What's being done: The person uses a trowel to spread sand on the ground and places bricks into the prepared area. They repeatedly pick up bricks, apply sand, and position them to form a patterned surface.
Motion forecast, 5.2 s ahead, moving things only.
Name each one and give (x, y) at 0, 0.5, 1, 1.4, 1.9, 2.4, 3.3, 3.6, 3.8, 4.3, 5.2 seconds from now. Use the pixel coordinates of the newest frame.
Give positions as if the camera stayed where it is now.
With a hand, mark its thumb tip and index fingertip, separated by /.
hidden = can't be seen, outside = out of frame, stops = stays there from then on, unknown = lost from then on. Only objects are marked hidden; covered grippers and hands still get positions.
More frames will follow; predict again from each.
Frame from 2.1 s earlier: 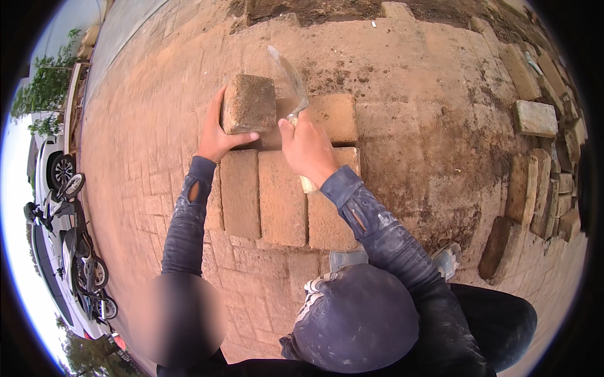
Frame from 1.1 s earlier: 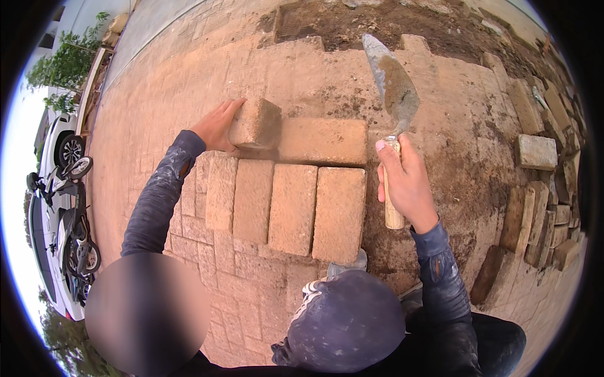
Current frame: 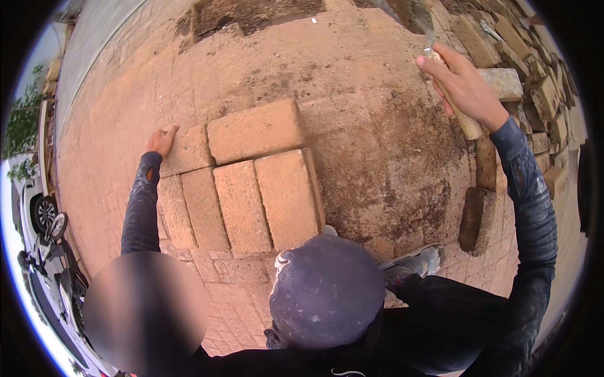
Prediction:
steel trowel with wooden handle: (429, 47) (547, 203) (515, 251) (524, 240) (485, 188) (465, 179) (458, 175) (462, 175) (473, 172) (469, 182) (480, 168)
tan paving brick: (185, 150) hidden hidden hidden (206, 151) stops
dirt-stained brown paving brick: (477, 221) (477, 221) (470, 225) (438, 193) (401, 148) (425, 155) (451, 151) (453, 148) (430, 143) (438, 131) (450, 137)
left hand: (176, 125)/(168, 140) (342, 67)/(337, 64) (470, 220)/(486, 227) (430, 204)/(458, 181) (378, 166)/(396, 119) (404, 175)/(414, 135) (454, 169)/(465, 127) (458, 166)/(464, 122) (444, 173)/(432, 140) (420, 152)/(426, 148) (454, 171)/(438, 136)
right hand: (418, 61)/(426, 68) (527, 204)/(526, 207) (500, 252)/(498, 253) (505, 248)/(504, 245) (474, 211)/(469, 210) (458, 205)/(460, 209) (452, 203)/(447, 210) (455, 198)/(450, 206) (464, 202)/(461, 208) (475, 211)/(478, 214) (492, 186)/(492, 194)

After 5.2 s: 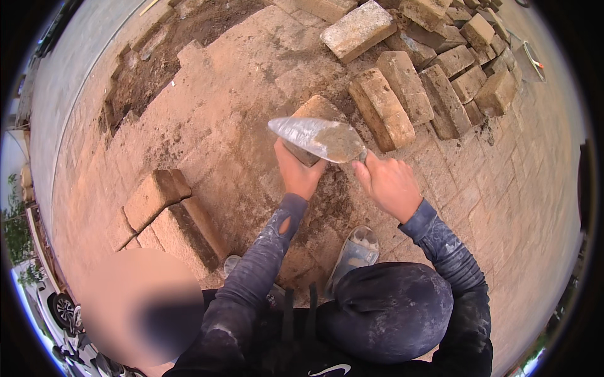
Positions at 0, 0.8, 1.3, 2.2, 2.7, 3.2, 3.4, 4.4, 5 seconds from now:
steel trowel with wooden handle: (332, 141) (336, 143) (335, 153) (327, 154) (349, 148) (324, 155) (345, 138) (330, 151) (348, 146)
dirt-stained brown paving brick: (314, 121) (281, 145) (301, 143) (287, 144) (305, 146) (294, 153) (311, 141) (299, 137) (304, 137)
left hand: (330, 155)/(292, 130) (302, 165)/(290, 152) (299, 137)/(277, 95) (255, 114)/(250, 123) (288, 125)/(269, 126) (281, 116)/(273, 111) (287, 123)/(278, 115) (292, 151)/(278, 97) (301, 154)/(284, 102)
right hand: (357, 153)/(375, 160) (352, 171)/(353, 194) (333, 168)/(335, 191) (333, 170)/(334, 191) (345, 166)/(342, 186) (337, 182)/(341, 188) (347, 161)/(350, 178) (336, 168)/(334, 191) (345, 168)/(343, 195)

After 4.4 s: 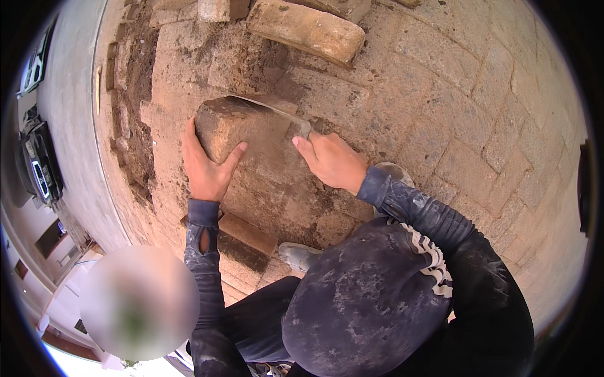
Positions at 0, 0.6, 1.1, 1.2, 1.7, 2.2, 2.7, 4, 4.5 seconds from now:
steel trowel with wooden handle: (283, 115) (282, 107) (304, 106) (299, 102) (285, 116) (289, 117) (319, 120) (256, 110) (246, 111)
dirt-stained brown paving brick: (241, 129) (228, 133) (227, 133) (225, 131) (233, 134) (233, 133) (212, 142) (193, 310) (198, 302)
left hand: (244, 147)/(193, 118) (251, 144)/(197, 120) (217, 132)/(186, 118) (206, 131)/(186, 122) (209, 155)/(215, 150) (209, 155)/(214, 151) (219, 128)/(210, 138) (202, 306)/(210, 298) (232, 287)/(197, 278)
right hand: (297, 131)/(320, 149) (291, 134)/(316, 158) (303, 120)/(326, 143) (301, 120)/(321, 143) (288, 135)/(303, 160) (289, 132)/(301, 160) (328, 131)/(331, 153) (269, 110)/(291, 129) (260, 114)/(283, 132)

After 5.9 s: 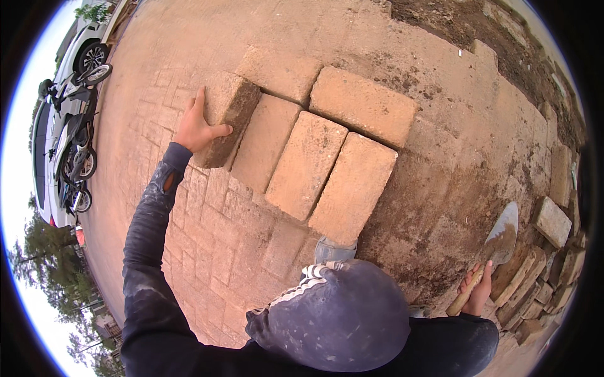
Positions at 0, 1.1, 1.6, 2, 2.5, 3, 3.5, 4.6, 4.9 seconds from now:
steel trowel with wooden handle: (494, 250) (463, 340) (454, 341) (461, 337) (475, 288) (463, 297) (471, 291) (476, 291) (475, 302)
dirt-stained brown paving brick: (225, 118) hidden hidden hidden (295, 142) stops
orange-tan paving brick: (511, 275) (514, 277) (508, 271) (500, 278) (472, 265) (476, 283) (473, 281) (486, 299) (494, 291)
left hand: (226, 129)/(200, 86) (497, 279)/(504, 292) (492, 276)/(495, 287) (492, 280)/(518, 259) (455, 267)/(482, 235) (452, 284)/(485, 265) (450, 282)/(481, 262) (464, 302)/(503, 288) (494, 295)/(517, 270)
right hand: (493, 261)/(477, 269) (452, 334)/(438, 334) (442, 336)/(429, 335) (447, 334)/(434, 336) (453, 315)/(445, 316) (451, 315)/(437, 321) (455, 307)/(442, 311) (463, 304)/(447, 310) (465, 307)/(448, 308)

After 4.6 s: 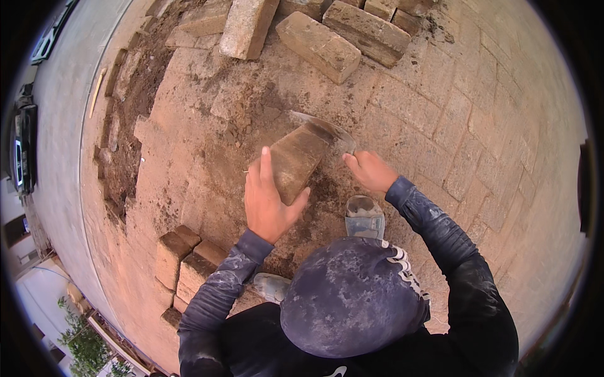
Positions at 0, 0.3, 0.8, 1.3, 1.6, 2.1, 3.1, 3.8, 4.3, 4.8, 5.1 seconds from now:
steel trowel with wooden handle: (332, 134) (349, 130) (334, 135) (339, 150) (346, 128) (337, 119) (330, 140) (309, 143) (322, 119) (305, 119) (300, 113)
orange-tan paving brick: (293, 160) (292, 139) (284, 139) (303, 127) (304, 119) (301, 124) (311, 109) (288, 117) (272, 135) (265, 140) (260, 122)
left hand: (305, 188)/(268, 144) (293, 144)/(261, 110) (250, 141)/(235, 135) (295, 165)/(296, 95) (307, 149)/(280, 85) (317, 143)/(285, 95) (317, 140)/(290, 93) (283, 140)/(258, 96) (267, 163)/(232, 130) (263, 165)/(221, 139) (255, 124)/(210, 120)
right hand: (345, 157)/(362, 171) (346, 155)/(355, 172) (329, 166)/(339, 180) (338, 164)/(345, 185) (356, 171)/(370, 179) (368, 142)/(386, 139) (361, 142)/(384, 141) (326, 182)/(340, 191) (322, 143)/(336, 157) (312, 142)/(329, 154) (295, 144)/(304, 155)

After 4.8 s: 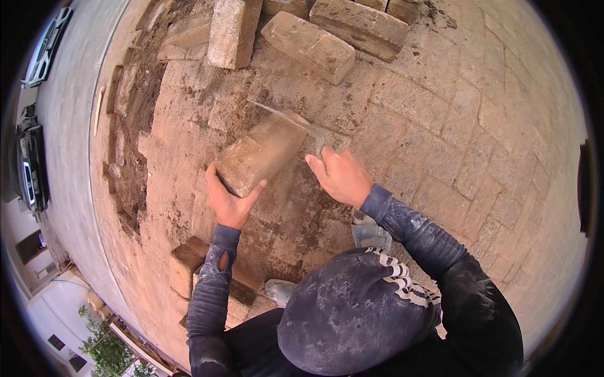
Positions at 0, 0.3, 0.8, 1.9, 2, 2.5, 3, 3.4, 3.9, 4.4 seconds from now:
steel trowel with wooden handle: (302, 127) (296, 122) (286, 119) (306, 132) (305, 126) (308, 123) (308, 121) (313, 122) (326, 136) (360, 121)
orange-tan paving brick: (261, 154) (254, 136) (243, 123) (247, 103) (249, 101) (245, 94) (249, 104) (261, 109) (282, 125) (214, 192)
left hand: (262, 179)/(217, 157) (247, 142)/(203, 138) (208, 121)/(194, 128) (229, 97)/(212, 97) (233, 94)/(215, 94) (263, 88)/(219, 93) (271, 107)/(223, 96) (283, 126)/(239, 98) (295, 136)/(248, 113) (210, 188)/(168, 166)
right hand: (310, 151)/(330, 162) (292, 157)/(304, 165) (285, 150)/(298, 163) (298, 145)/(308, 166) (300, 145)/(307, 165) (306, 140)/(314, 157) (308, 134)/(313, 152) (311, 130)/(316, 150) (327, 140)/(329, 157) (365, 135)/(370, 152)

